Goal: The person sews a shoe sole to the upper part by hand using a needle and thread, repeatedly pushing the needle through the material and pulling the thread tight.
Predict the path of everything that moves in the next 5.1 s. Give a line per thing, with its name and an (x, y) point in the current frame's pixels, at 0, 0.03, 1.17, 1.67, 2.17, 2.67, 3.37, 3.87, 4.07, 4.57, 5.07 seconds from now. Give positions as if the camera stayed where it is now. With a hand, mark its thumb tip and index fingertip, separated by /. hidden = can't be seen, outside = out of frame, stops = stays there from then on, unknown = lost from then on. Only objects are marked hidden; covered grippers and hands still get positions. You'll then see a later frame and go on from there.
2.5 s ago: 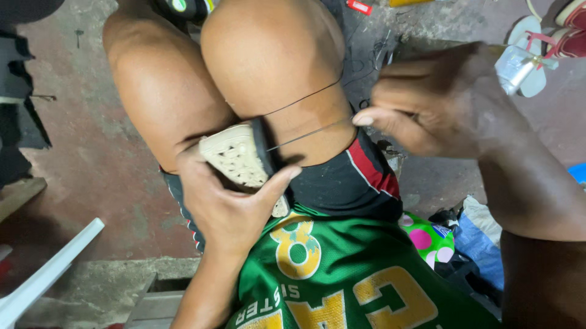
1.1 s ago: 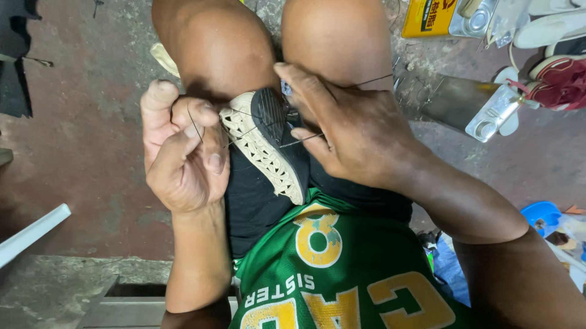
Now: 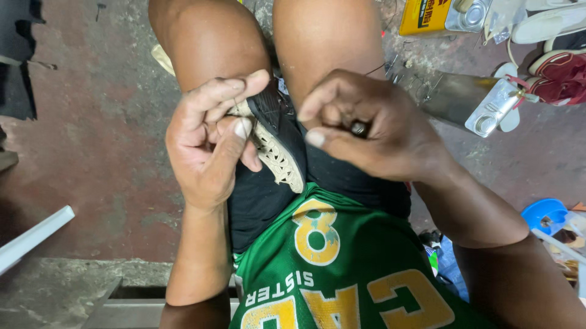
cream cut-out shoe with black sole: (273, 142) (274, 140) (306, 124) (293, 136) (286, 129) (306, 137) (310, 133) (317, 131) (289, 135) (274, 135) (274, 129)
sewing awl with yellowish handle: (357, 129) (352, 134) hidden (374, 121) (328, 108) (356, 107) (364, 105) (377, 103) (332, 113) (318, 107) (317, 100)
black thread: (275, 123) (276, 122) (338, 96) (329, 104) (297, 106) (233, 147) (220, 136) (231, 145) (247, 126) (217, 153) (227, 132)
left hand: (244, 124)/(234, 93) (246, 123)/(236, 90) (352, 152)/(304, 56) (281, 134)/(257, 98) (278, 136)/(258, 118) (195, 137)/(198, 137) (207, 144)/(211, 136) (210, 159)/(221, 165) (234, 137)/(235, 131) (187, 162)/(170, 187) (130, 143)/(137, 154)
right hand: (317, 144)/(317, 133) (316, 144)/(315, 131) (514, 45)/(508, 42) (346, 138)/(329, 69) (299, 138)/(277, 65) (317, 137)/(311, 76) (319, 131)/(315, 71) (326, 127)/(328, 67) (299, 134)/(289, 78) (283, 126)/(271, 81) (282, 122)/(269, 66)

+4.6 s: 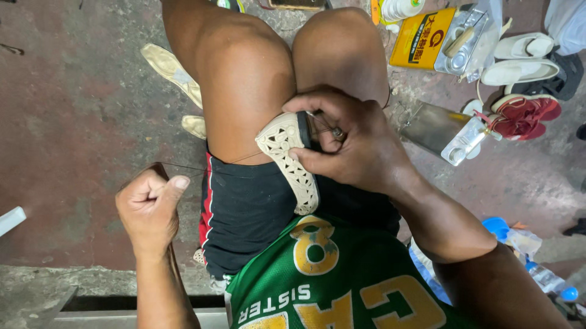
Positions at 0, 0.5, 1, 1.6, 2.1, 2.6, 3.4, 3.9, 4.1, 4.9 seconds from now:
cream cut-out shoe with black sole: (290, 157) (292, 152) (291, 152) (278, 155) (286, 155) (280, 156) (273, 157) (280, 159) stops
sewing awl with yellowish handle: (336, 133) (336, 128) (344, 133) (304, 126) (332, 123) (323, 126) (304, 115) (343, 110) (354, 125) hidden
black thread: (215, 166) (221, 144) (322, 133) (380, 106) (236, 150) (226, 141) (216, 138) (228, 141) (305, 132) (372, 92)
left hand: (184, 174)/(162, 201) (116, 150)/(122, 161) (259, 150)/(251, 140) (241, 142)/(235, 164) (216, 158)/(208, 169) (254, 142)/(238, 137) (247, 143)/(227, 140) (261, 145)/(236, 147) (265, 146)/(235, 151) (262, 146)/(221, 169)
right hand: (298, 149)/(293, 105) (299, 145)/(294, 91) (317, 167)/(338, 68) (284, 162)/(290, 97) (299, 146)/(301, 95) (308, 123)/(316, 114) (300, 120)/(293, 87) (312, 110)/(318, 99) (332, 140)/(329, 126) (287, 120)/(298, 135)

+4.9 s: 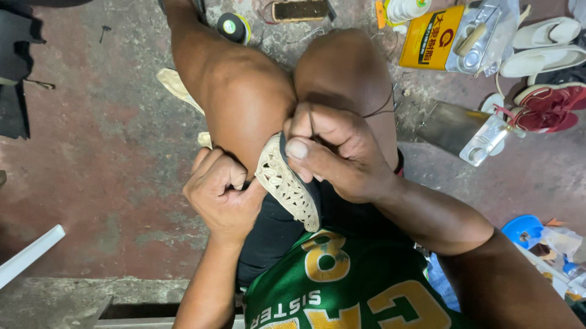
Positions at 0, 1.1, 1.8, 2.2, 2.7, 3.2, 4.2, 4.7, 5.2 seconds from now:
cream cut-out shoe with black sole: (287, 181) (304, 171) (326, 189) (315, 189) (305, 171) (314, 161) (321, 166) (327, 172) (325, 171)
sewing awl with yellowish handle: hidden (379, 155) (444, 182) (382, 211) (381, 201) (389, 182) (393, 182) (359, 182) (352, 183)
black thread: (380, 108) (413, 104) (347, 116) stops
left hand: (273, 162)/(235, 187) (312, 167)/(303, 153) (286, 187)/(312, 147) (289, 181)/(310, 144) (294, 172)/(303, 142) (330, 183)/(322, 158) (338, 189)/(331, 165) (342, 195)/(334, 177) (340, 192)/(332, 175)
right hand: (294, 143)/(305, 157) (374, 132)/(362, 153) (446, 155)/(439, 149) (352, 199)/(340, 185) (360, 195)/(341, 176) (362, 177)/(351, 169) (380, 180)/(367, 171) (384, 185)/(366, 185) (378, 194)/(362, 183)

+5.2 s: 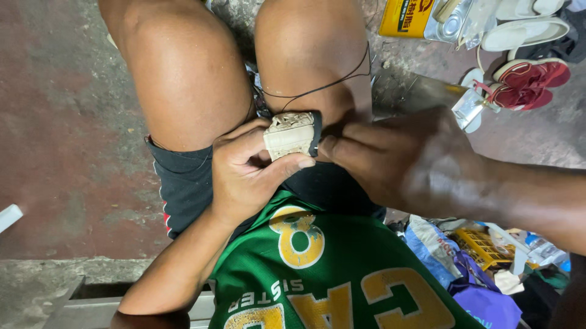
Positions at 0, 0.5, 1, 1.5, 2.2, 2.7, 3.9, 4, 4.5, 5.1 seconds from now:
cream cut-out shoe with black sole: (293, 136) (287, 131) (288, 133) (289, 132) (303, 126) (305, 126) (290, 128) (293, 129) (288, 132) (288, 130)
sewing awl with yellowish handle: (320, 147) (364, 146) (317, 144) (315, 144) (391, 124) (403, 118) (340, 136) (339, 136) (365, 145) (346, 135)
black thread: (320, 88) (320, 88) (320, 88) (320, 88) (234, 158) (325, 70) (321, 61) (323, 63) (317, 63) (311, 65)
left hand: (310, 159)/(300, 141) (300, 152)/(293, 137) (299, 155)/(297, 133) (300, 153)/(295, 135) (106, 186)/(124, 195) (213, 183)/(177, 160) (289, 142)/(296, 128) (291, 141)/(297, 129) (296, 141)/(298, 127) (277, 144)/(275, 128)
right hand: (348, 158)/(332, 146) (339, 148)/(330, 139) (353, 154)/(329, 145) (327, 144)/(336, 145) (368, 124)/(365, 119) (378, 119)/(376, 115) (361, 141)/(351, 131) (359, 143)/(350, 132) (342, 144)/(334, 139) (339, 144)/(342, 131)

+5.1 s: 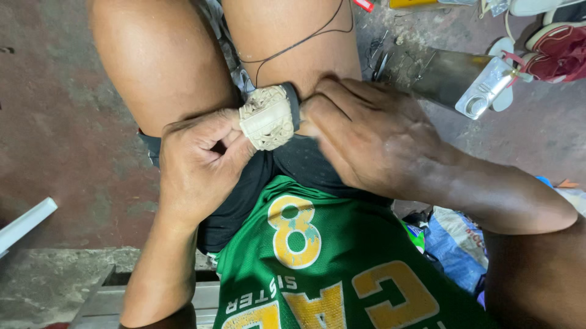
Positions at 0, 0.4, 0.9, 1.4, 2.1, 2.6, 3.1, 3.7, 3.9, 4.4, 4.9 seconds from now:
cream cut-out shoe with black sole: (269, 116) (280, 115) (273, 115) (259, 133) (244, 131) (233, 129) (217, 131) (202, 147) (197, 153) (213, 149) (221, 133)
sewing awl with yellowish handle: (330, 119) (317, 113) (338, 100) (362, 102) (321, 110) (287, 116) (258, 144) (338, 136) (373, 107) (456, 37) (272, 149)
black thread: (295, 45) (298, 50) (302, 42) (313, 111) (311, 112) (214, 134) (209, 147) (299, 74) (299, 66) (302, 94) (270, 104)
left hand: (259, 132)/(256, 115) (266, 132)/(269, 112) (250, 131)/(258, 121) (293, 122)/(275, 90) (304, 130)/(293, 119) (166, 132)/(143, 111) (129, 132)/(125, 106) (285, 177)/(238, 94) (296, 191)/(239, 104) (276, 182)/(200, 93) (267, 173)/(207, 99)
right hand: (321, 129)/(321, 114) (311, 129)/(345, 113) (312, 124)/(365, 103) (348, 102)/(393, 97) (325, 123)/(358, 114) (276, 115)/(255, 94) (244, 147)/(247, 139) (304, 150)/(302, 128) (312, 112)/(305, 95) (439, 2)/outside (294, 145)/(272, 103)

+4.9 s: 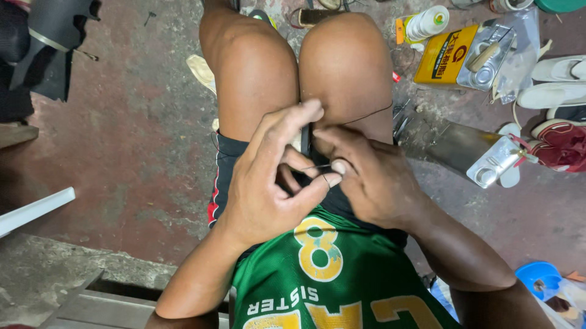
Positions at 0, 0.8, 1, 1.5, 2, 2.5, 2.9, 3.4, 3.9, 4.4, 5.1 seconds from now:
cream cut-out shoe with black sole: (300, 142) (325, 138) (321, 139) (302, 141) (305, 136) (294, 139) (290, 143) (295, 136) (294, 137) (293, 141) (298, 149)
sewing awl with yellowish handle: (325, 166) (379, 139) (374, 134) (349, 138) (346, 136) (357, 143) (296, 129) (306, 125) (314, 119) (310, 124) (368, 101)
black thread: (339, 128) (278, 161) (246, 156) (251, 149) (252, 148) (338, 120) (387, 108) (261, 146) (250, 129) (316, 140) (330, 128)
left hand: (324, 181)/(302, 115) (275, 164)/(268, 159) (221, 154)/(232, 158) (230, 155)/(200, 181) (178, 138)/(159, 133) (275, 148)/(256, 157) (280, 148)/(249, 166) (229, 149)/(236, 164) (274, 140)/(258, 132) (282, 141)/(245, 156) (288, 156)/(249, 165)
right hand: (343, 166)/(334, 130) (340, 154)/(343, 105) (336, 152)/(337, 105) (310, 152)/(309, 110) (314, 150)/(311, 103) (336, 180)/(350, 86) (297, 163)/(295, 114) (298, 157)/(301, 103) (305, 160)/(312, 98) (299, 155)/(306, 106) (352, 113)/(358, 139)

